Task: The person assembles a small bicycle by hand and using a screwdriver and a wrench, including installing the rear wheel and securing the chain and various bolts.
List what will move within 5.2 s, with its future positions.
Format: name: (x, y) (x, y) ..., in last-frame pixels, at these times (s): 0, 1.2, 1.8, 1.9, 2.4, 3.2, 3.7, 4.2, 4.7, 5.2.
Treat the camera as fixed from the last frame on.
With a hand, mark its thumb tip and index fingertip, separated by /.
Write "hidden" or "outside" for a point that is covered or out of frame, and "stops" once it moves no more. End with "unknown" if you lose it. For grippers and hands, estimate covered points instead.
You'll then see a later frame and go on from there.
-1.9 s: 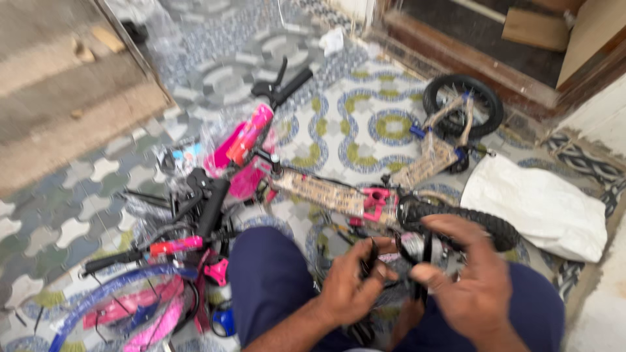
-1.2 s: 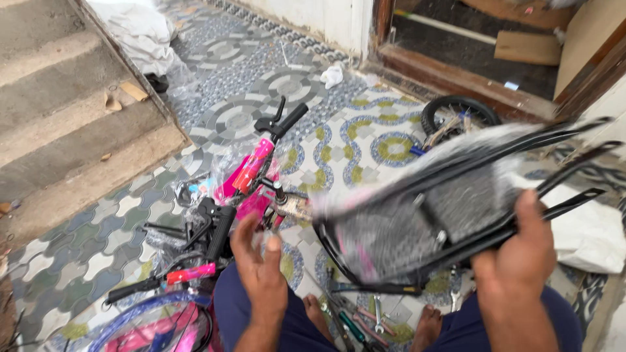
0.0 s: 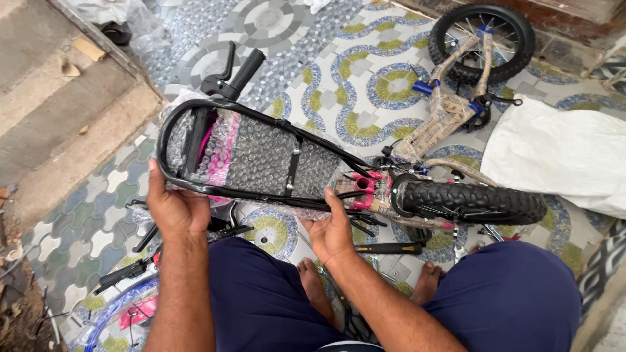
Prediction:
black carrier rack with bubble-wrapped seat: (259, 156) (261, 159) (259, 157) (256, 154) (256, 156) (253, 152) (260, 152) (249, 147) (252, 151) (261, 144)
left hand: (149, 161)/(172, 145) (305, 193)/(255, 188) (306, 195)/(253, 195) (306, 194)/(252, 190) (305, 195)/(249, 201) (299, 194)/(248, 191) (303, 196)/(258, 193) (309, 190)/(266, 198) (308, 192)/(259, 199) (315, 185)/(269, 186)
right hand: (329, 193)/(321, 186) (391, 174)/(383, 173) (375, 172)/(370, 178) (374, 175)/(369, 178) (370, 177)/(370, 179) (369, 199)/(369, 182) (368, 196)/(369, 179) (365, 195)/(362, 180) (362, 198)/(361, 182) (357, 204)/(361, 178)

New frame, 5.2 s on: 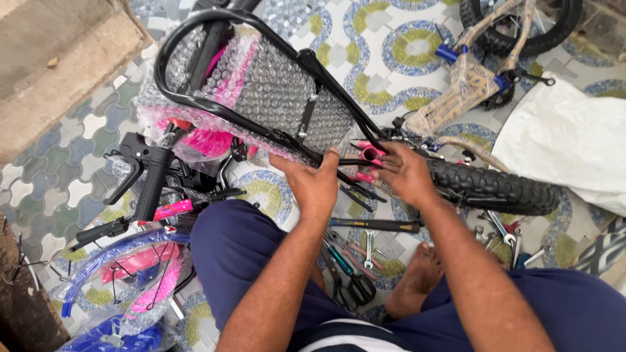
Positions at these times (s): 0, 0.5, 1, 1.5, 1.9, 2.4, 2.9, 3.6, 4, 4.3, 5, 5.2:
black carrier rack with bubble-wrapped seat: (269, 96) (255, 106) (265, 90) (271, 90) (263, 106) (267, 88) (251, 90) (253, 91) (253, 87) (266, 90) (284, 84) (289, 81)
small silver bolt: hidden hidden hidden hidden hidden hidden (378, 191) (377, 178) (376, 173) (380, 174) hidden hidden
left hand: (331, 152)/(276, 147) (323, 153)/(270, 152) (330, 150)/(278, 140) (339, 155)/(270, 145) (332, 157)/(278, 144) (336, 160)/(279, 141) (334, 159)/(288, 145) (343, 165)/(290, 148) (344, 166)/(297, 153) (344, 161)/(298, 146) (351, 156)/(302, 140) (354, 157)/(300, 135)
right hand: (373, 174)/(380, 145) (368, 169)/(377, 141) (365, 171)/(378, 145) (372, 167)/(386, 143) (369, 200)/(375, 193) (374, 248)/(375, 247) (382, 199)/(386, 197) (375, 184)/(376, 181) (376, 176)/(380, 177) (374, 179)/(384, 175) (381, 170)/(388, 168) (382, 170)/(387, 170)

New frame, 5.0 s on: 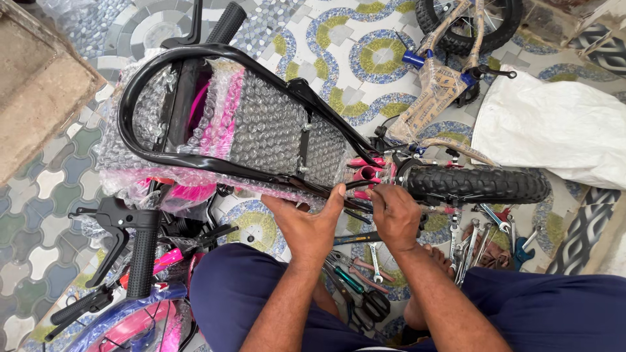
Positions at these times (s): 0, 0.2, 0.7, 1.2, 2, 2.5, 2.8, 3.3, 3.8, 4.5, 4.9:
black carrier rack with bubble-wrapped seat: (256, 129) (261, 125) (249, 137) (225, 136) (211, 154) (211, 154) (211, 154) (236, 143) (238, 140) (236, 141) (234, 143)
left hand: (340, 188)/(284, 178) (344, 189)/(282, 174) (327, 192)/(266, 184) (318, 204)/(253, 191) (326, 269)/(315, 258) (343, 269)/(334, 257) (385, 222)/(387, 208) (358, 156)/(350, 139) (355, 173)/(351, 148) (366, 184)/(351, 151) (363, 186)/(349, 154)
right hand: (371, 190)/(378, 188) (372, 190)/(377, 188) (367, 188)/(381, 162) (370, 248)/(373, 243) (345, 282)/(341, 276) (353, 278)/(352, 273) (389, 213)/(384, 202) (369, 159)/(368, 154) (372, 164)/(365, 158) (364, 161)/(360, 159) (363, 160)/(360, 159)

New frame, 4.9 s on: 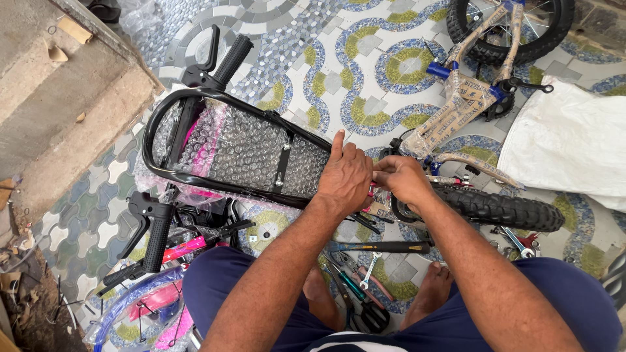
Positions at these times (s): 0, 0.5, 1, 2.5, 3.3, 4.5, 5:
left hand: (367, 198)/(355, 167) (369, 186)/(356, 167) (367, 185)/(355, 166) (368, 196)/(354, 167) (362, 188)/(353, 168) (365, 173)/(357, 175) (370, 173)/(368, 169)
right hand: (373, 173)/(371, 172) (387, 163)/(384, 164) (374, 172)/(376, 165) (372, 172)/(376, 166) (385, 161)/(386, 161) (373, 176)/(374, 170) (373, 175)/(368, 173)

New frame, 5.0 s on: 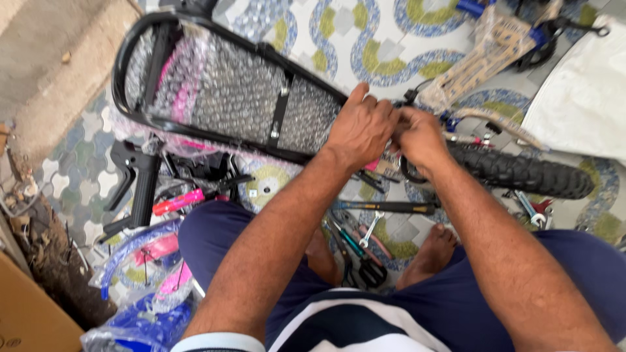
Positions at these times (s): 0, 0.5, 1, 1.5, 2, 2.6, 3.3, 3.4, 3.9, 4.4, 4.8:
black carrier rack with bubble-wrapped seat: (235, 93) (253, 107) (253, 107) (245, 88) (243, 85) (241, 89) (238, 89) (240, 88) (235, 87) (237, 87) (207, 108)
pink-handled pliers: (367, 235) (388, 232) (410, 229) (433, 226) (422, 151) (417, 145) (421, 138) (422, 138) (418, 133) (423, 132) (427, 157)
small silver wrench: (371, 229) (379, 220) (384, 214) (368, 213) stops
left hand: (387, 124)/(385, 119) (374, 128)/(378, 113) (327, 189)/(322, 175) (370, 111)/(367, 106) (366, 113)/(356, 119) (367, 113)/(356, 114) (365, 110)/(355, 117) (365, 111)/(356, 116) (367, 111)/(358, 117) (366, 112)/(356, 119) (357, 117)/(364, 97)
right hand: (389, 126)/(383, 124) (376, 239)/(381, 238) (387, 234)/(390, 233) (428, 261)/(418, 235) (452, 170)/(458, 141) (442, 168)/(452, 160) (452, 162)/(456, 146) (454, 162)/(459, 152) (448, 158)/(459, 147) (457, 155)/(469, 147) (450, 193)/(467, 173)

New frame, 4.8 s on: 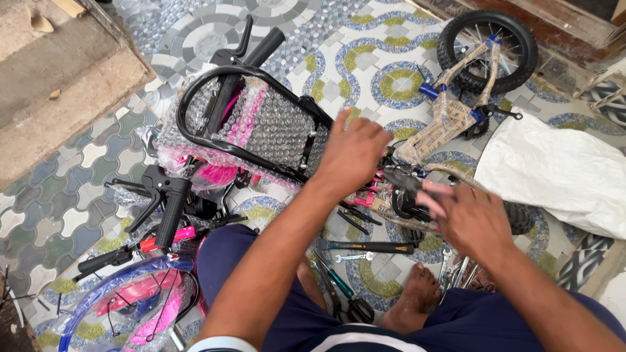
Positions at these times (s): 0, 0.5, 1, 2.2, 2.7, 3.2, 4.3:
small pink bicycle: (371, 192) (371, 192) (371, 192) (371, 192) (371, 192) (360, 185) (363, 184)
pink-handled pliers: (419, 189) (360, 270) (359, 277) stops
left hand: (384, 148)/(388, 136) (349, 249)/(346, 239) (339, 219)/(333, 215) (318, 213)/(308, 199) (210, 226)/(192, 220) (181, 182)/(154, 183) (307, 235)/(303, 222)
right hand: (438, 215)/(446, 202) (365, 284)/(369, 272) (375, 172)/(372, 177) (384, 202)/(386, 195) (455, 210)/(470, 195) (450, 219)/(471, 189) (421, 215)/(433, 185)

